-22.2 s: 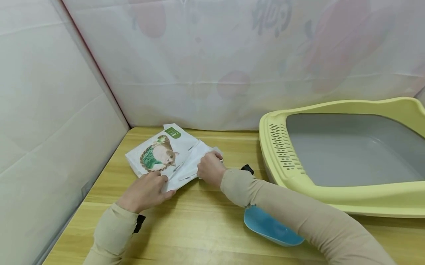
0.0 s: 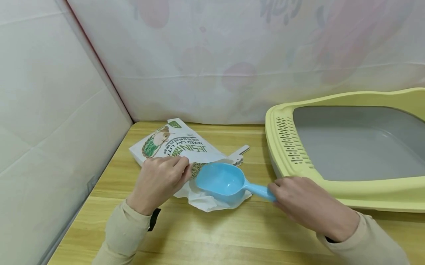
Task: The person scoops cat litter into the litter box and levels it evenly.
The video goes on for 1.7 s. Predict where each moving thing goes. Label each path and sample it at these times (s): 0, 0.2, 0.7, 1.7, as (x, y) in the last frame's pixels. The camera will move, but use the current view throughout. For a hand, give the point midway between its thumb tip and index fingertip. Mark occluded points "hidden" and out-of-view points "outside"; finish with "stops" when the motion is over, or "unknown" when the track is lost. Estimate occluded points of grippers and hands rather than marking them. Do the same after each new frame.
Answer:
blue plastic scoop: (228, 182) (225, 181) (226, 177) (216, 174)
right hand: (282, 201) (278, 197) (270, 192) (255, 187)

